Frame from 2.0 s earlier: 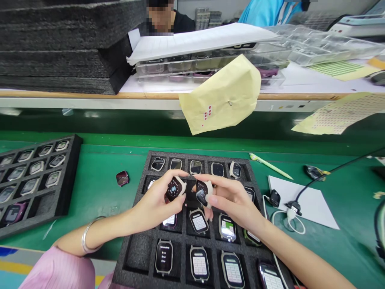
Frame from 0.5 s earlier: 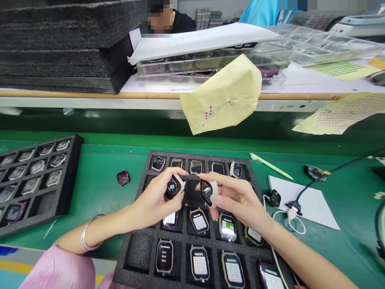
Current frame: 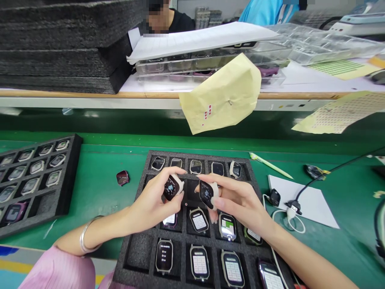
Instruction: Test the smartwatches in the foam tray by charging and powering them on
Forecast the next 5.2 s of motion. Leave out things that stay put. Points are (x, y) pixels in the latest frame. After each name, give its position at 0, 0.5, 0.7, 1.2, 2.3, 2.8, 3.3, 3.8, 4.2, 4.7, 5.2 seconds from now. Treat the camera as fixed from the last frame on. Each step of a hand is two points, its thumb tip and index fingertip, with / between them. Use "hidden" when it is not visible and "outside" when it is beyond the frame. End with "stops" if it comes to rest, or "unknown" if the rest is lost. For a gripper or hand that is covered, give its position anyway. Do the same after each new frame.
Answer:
silver square smartwatch: (208, 193) (204, 185) (204, 184) (203, 185) (202, 194) (203, 194) (205, 194) (205, 193) (204, 193) (209, 194) (200, 190)
left hand: (181, 192)/(186, 174) (180, 187)/(183, 167) (180, 186)/(184, 167) (183, 187)/(184, 170) (184, 196)/(188, 181) (183, 195)/(186, 181) (182, 194)/(186, 181) (182, 193)/(184, 179) (183, 192)/(184, 179) (180, 190)/(181, 175) (183, 188)/(183, 170)
right hand: (212, 199)/(198, 176) (205, 185)/(194, 167) (204, 185)/(195, 165) (204, 186)/(195, 166) (203, 203)/(192, 180) (204, 200)/(192, 180) (207, 201)/(195, 180) (207, 199)/(196, 177) (206, 198)/(195, 177) (212, 200)/(199, 177) (204, 188)/(191, 173)

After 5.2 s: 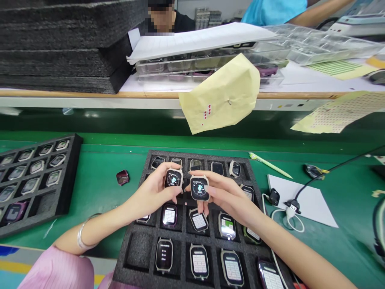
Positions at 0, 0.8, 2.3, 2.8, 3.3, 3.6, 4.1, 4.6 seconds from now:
silver square smartwatch: (174, 180) (177, 181) (178, 185) (176, 194) (178, 180) (175, 179) (175, 185) (176, 188)
silver square smartwatch: (200, 188) (203, 187) (197, 200) stops
silver square smartwatch: (235, 169) (235, 169) (235, 171) (242, 181) (213, 170) (214, 173) (208, 182) (206, 188)
left hand: (183, 187)/(183, 169) (179, 184)/(186, 170) (186, 192)/(186, 179) (185, 201)/(184, 187) (191, 187)/(189, 170) (189, 186)/(187, 169) (186, 192)/(189, 177) (185, 196)/(190, 180)
right hand: (204, 186)/(191, 172) (202, 187)/(193, 168) (234, 165)/(233, 165) (236, 181)/(236, 179) (214, 174)/(205, 154) (217, 173)/(202, 156) (214, 183)/(197, 165) (210, 188)/(192, 168)

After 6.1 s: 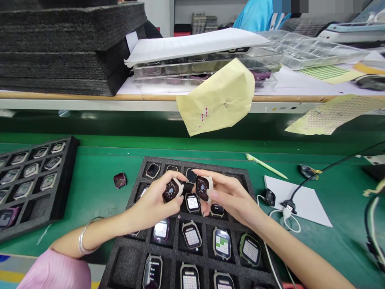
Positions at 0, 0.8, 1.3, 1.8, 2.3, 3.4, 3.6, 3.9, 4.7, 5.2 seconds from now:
silver square smartwatch: (204, 188) (210, 190) (205, 184) (203, 185) (212, 189) hidden hidden (241, 183) stops
silver square smartwatch: hidden hidden hidden hidden hidden (217, 176) (205, 174) (199, 183) (202, 189) (203, 190)
left hand: (180, 195)/(186, 181) (178, 192)/(183, 176) (176, 184)/(181, 170) (176, 186)/(182, 173) (176, 188)/(180, 172) (176, 202)/(181, 187) (178, 199)/(183, 184) stops
right hand: (207, 191)/(193, 171) (212, 196)/(198, 171) (206, 186)/(196, 169) (204, 188)/(194, 165) (209, 200)/(203, 171) (208, 173)/(211, 173) (204, 172)/(197, 158) (201, 188)/(191, 168) (207, 192)/(191, 171) (209, 193)/(193, 172)

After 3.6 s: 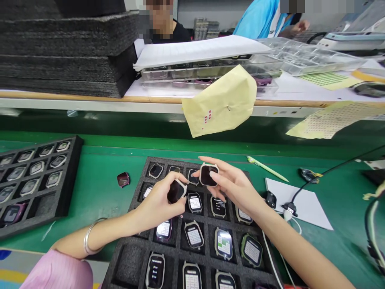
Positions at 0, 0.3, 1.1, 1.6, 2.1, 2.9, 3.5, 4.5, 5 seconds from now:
silver square smartwatch: (176, 191) (175, 190) (176, 190) (175, 190) (174, 187) (170, 184) (166, 184) (179, 186) (170, 183)
silver square smartwatch: (209, 174) (203, 183) (206, 188) (207, 189) (209, 189) (216, 185) (217, 189) (205, 191) (204, 185)
left hand: (181, 199)/(187, 184) (183, 197)/(187, 182) (182, 196)/(186, 184) (181, 196)/(186, 183) (182, 192)/(185, 179) (177, 189)/(181, 176) (177, 188)/(177, 175) (181, 190)/(186, 176) (180, 190)/(181, 178)
right hand: (208, 173)/(201, 159) (205, 187)/(195, 168) (211, 191)/(195, 171) (213, 192)/(197, 172) (216, 193)/(198, 170) (221, 186)/(205, 166) (223, 194)/(206, 171) (207, 192)/(195, 170) (211, 190)/(198, 169)

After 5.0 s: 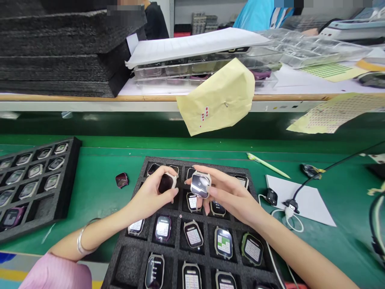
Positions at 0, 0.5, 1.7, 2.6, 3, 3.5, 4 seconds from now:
silver square smartwatch: (200, 185) (202, 191) (207, 191) (205, 189) (207, 189) (211, 194) (202, 183)
left hand: (177, 190)/(178, 177) (177, 195)/(180, 181) (175, 195)/(179, 181) (174, 191)/(178, 177) (173, 193)/(177, 180) (172, 194)/(175, 178) (177, 189)/(182, 170)
right hand: (207, 189)/(195, 168) (207, 194)/(192, 174) (211, 195)/(195, 175) (208, 193)/(195, 174) (209, 194)/(196, 174) (215, 199)/(201, 176) (204, 185)/(194, 170)

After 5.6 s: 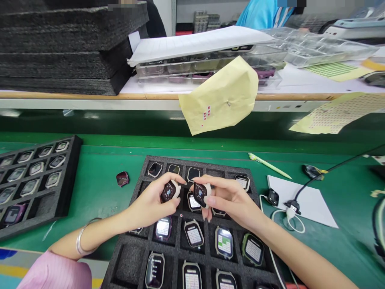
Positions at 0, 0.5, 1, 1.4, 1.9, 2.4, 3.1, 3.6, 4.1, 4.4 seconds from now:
silver square smartwatch: (202, 193) (206, 193) (213, 193) (209, 195) (207, 197) (209, 196) (202, 190) (203, 190) (200, 188) (201, 194)
left hand: (177, 198)/(184, 184) (176, 195)/(182, 180) (176, 193)/(180, 177) (178, 195)/(182, 179) (177, 196)/(182, 183) (177, 194)/(182, 180) (182, 194)/(182, 169) (177, 193)/(186, 173) (181, 193)/(182, 176) (177, 194)/(180, 182)
right hand: (205, 199)/(192, 180) (209, 199)/(198, 177) (216, 199)/(203, 177) (213, 203)/(200, 180) (210, 202)/(197, 182) (213, 203)/(200, 181) (209, 190)/(194, 173) (204, 186)/(193, 171) (204, 190)/(193, 171) (204, 197)/(191, 178)

